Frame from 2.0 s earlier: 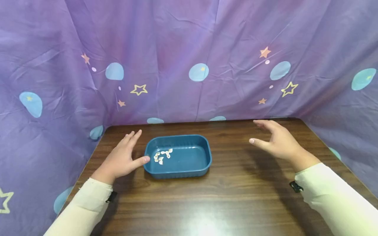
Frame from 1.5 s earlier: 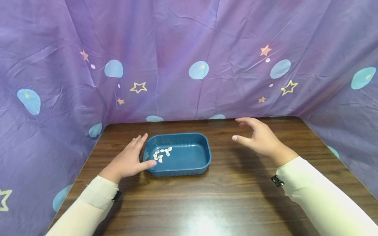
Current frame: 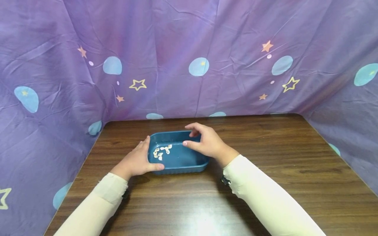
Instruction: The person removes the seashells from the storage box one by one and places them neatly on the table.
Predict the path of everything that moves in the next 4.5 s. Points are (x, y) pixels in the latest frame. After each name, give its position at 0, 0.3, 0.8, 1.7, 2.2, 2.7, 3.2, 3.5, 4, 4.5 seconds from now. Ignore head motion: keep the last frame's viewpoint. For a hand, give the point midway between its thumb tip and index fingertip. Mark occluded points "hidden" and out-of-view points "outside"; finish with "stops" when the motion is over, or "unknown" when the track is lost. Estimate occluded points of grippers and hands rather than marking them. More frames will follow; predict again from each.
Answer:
small white seashell: (168, 151) (168, 151) (168, 151) (168, 151) (168, 151) (173, 157) stops
right hand: (190, 135) (184, 138) (177, 140) (174, 151) (173, 153) (178, 157) stops

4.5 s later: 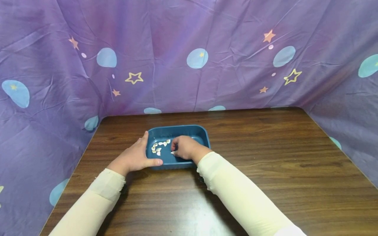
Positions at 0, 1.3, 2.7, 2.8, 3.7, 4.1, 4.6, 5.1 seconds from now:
small white seashell: (172, 153) (170, 148) (203, 127) (207, 127) (220, 138) (218, 141) stops
right hand: (179, 152) (177, 148) (210, 128) (214, 128) (226, 138) (224, 141) (223, 137) (205, 127)

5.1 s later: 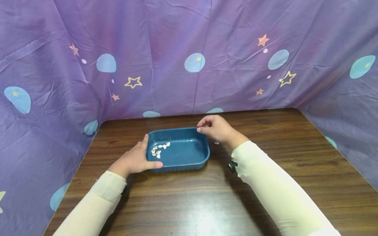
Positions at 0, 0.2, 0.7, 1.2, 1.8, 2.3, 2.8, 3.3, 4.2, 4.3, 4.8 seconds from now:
right hand: (203, 129) (193, 132) (174, 140) (165, 148) (165, 155) (167, 157) (170, 157) stops

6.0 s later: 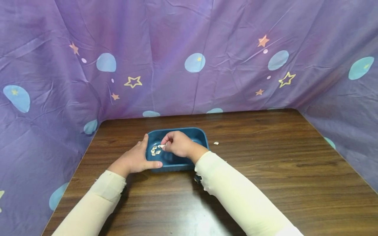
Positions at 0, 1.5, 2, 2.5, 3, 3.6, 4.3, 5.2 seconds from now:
small white seashell: (162, 146) (212, 125) (221, 131) (224, 139) (223, 142) stops
right hand: (169, 147) (218, 125) (227, 132) (229, 139) (229, 142) (228, 142) (203, 131) (174, 138)

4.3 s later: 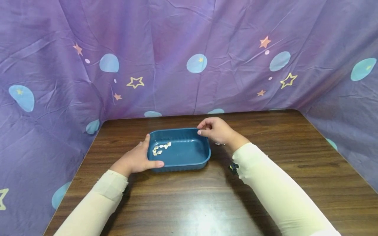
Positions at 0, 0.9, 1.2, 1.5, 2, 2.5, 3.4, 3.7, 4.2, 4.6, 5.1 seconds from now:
right hand: (204, 131) (176, 139) (170, 143) (166, 146) (166, 153) (168, 155) (171, 155) (171, 155) (171, 155) (170, 154) (168, 147)

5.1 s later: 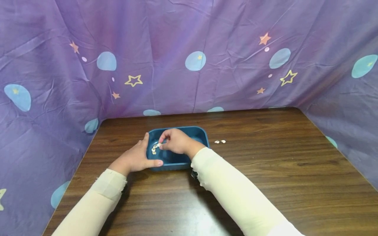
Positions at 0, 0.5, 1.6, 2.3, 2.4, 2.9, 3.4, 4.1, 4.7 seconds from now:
small white seashell: (159, 145) (171, 134) (220, 127) (227, 137) (228, 138) (229, 140) (229, 141) (230, 142) hidden
right hand: (167, 145) (178, 135) (226, 129) (232, 137) (232, 138) (234, 141) (235, 142) (218, 126) (193, 129)

